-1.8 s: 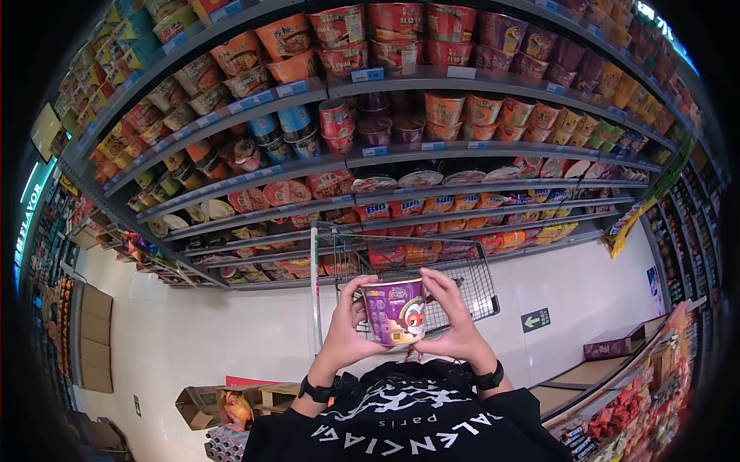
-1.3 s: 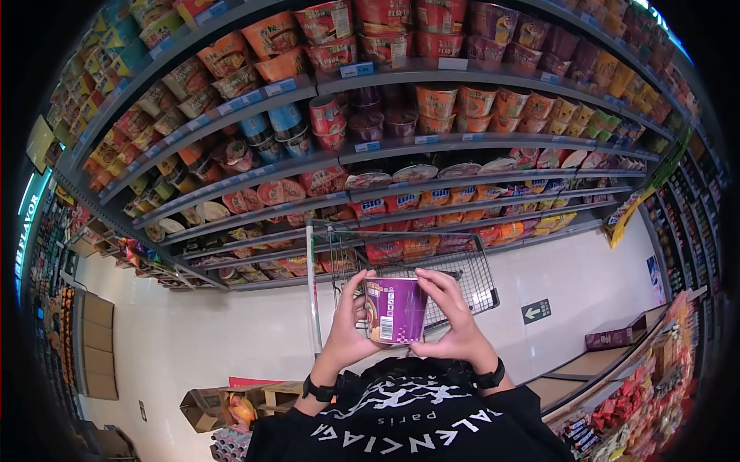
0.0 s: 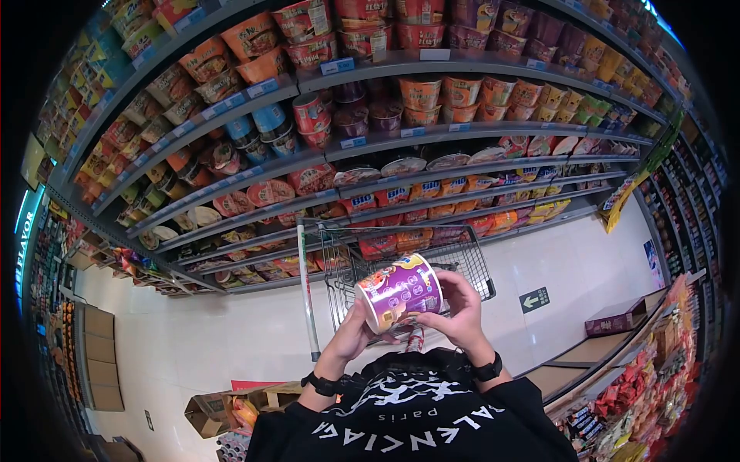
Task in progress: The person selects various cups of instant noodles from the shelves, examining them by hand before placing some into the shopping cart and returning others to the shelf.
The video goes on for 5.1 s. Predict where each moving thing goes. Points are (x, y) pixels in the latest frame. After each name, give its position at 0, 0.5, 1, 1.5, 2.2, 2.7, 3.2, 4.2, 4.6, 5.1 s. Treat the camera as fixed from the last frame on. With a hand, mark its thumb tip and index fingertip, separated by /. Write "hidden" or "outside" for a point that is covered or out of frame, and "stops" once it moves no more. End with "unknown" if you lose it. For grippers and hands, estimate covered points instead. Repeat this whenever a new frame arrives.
purple instant noodle cup: (400, 293) (392, 288) (390, 291) (396, 267) (384, 107) (382, 101) stops
yellow instant noodle cup: hidden hidden hidden hidden (394, 293) (394, 293) (394, 293) (388, 288) (375, 277) (355, 314)
left hand: (357, 298)/(384, 288) (376, 319)/(366, 265) (411, 323)/(377, 269) (400, 294)/(369, 251) (319, 287)/(309, 294) (316, 285)/(307, 291) (312, 284)/(305, 291) (311, 289)/(304, 292) (312, 289)/(302, 290) (350, 328)/(353, 299)
right hand: (414, 323)/(428, 271) (426, 297)/(428, 268) (427, 293)/(420, 267) (424, 240)/(402, 236) (381, 116)/(390, 89) (375, 103)/(380, 89) (390, 219)/(383, 210) (385, 299)/(389, 276) (383, 298)/(386, 254) (370, 342)/(371, 297)

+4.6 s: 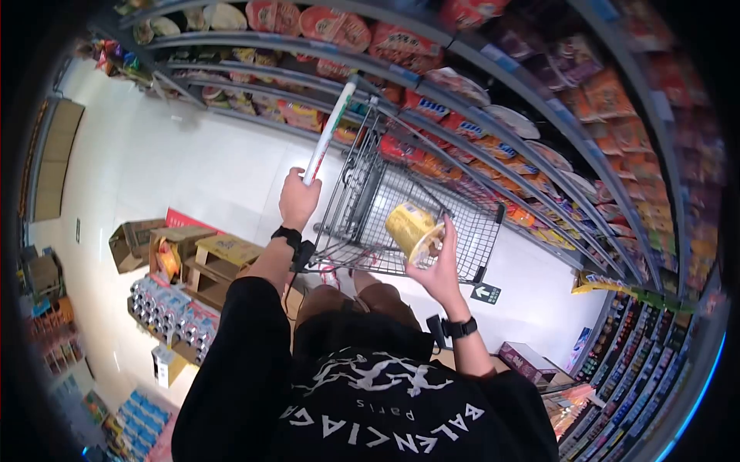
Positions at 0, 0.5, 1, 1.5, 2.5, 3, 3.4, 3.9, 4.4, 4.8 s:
yellow instant noodle cup: (415, 233) (397, 325) (436, 349) (444, 353) (487, 328) (461, 340) (441, 348) (417, 356) (341, 366) (351, 388)
left hand: (316, 182)/(301, 173) (379, 339)/(394, 282) (400, 381)/(405, 318) (418, 347)/(429, 308) (448, 323)/(447, 306) unknown
right hand: (407, 264)/(445, 216) (396, 370)/(437, 325) (468, 364)/(470, 331) (447, 387)/(497, 331) (511, 360)/(510, 328) unknown

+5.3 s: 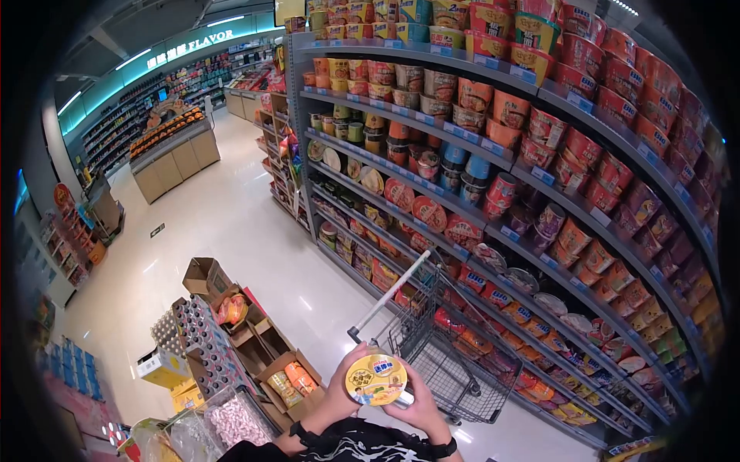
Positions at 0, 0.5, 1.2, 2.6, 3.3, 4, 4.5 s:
yellow instant noodle cup: (377, 381) (403, 399) (430, 408) (530, 220) (525, 207) stops
wire shopping cart: (445, 346) (445, 346) (445, 346) (445, 346) (445, 346) (450, 353) (460, 368)
left hand: (382, 390)/(369, 352) (416, 427)/(393, 372) (416, 388)/(417, 408) (425, 336)/(418, 318) (377, 332)/(369, 317) (385, 341)/(373, 307) (388, 368)/(392, 348)
right hand: (382, 405)/(401, 362) (420, 420)/(437, 382) (455, 424)/(458, 403) (529, 225)/(549, 206) (519, 228)/(531, 214) (502, 450)/(497, 453) (470, 438)/(473, 436)

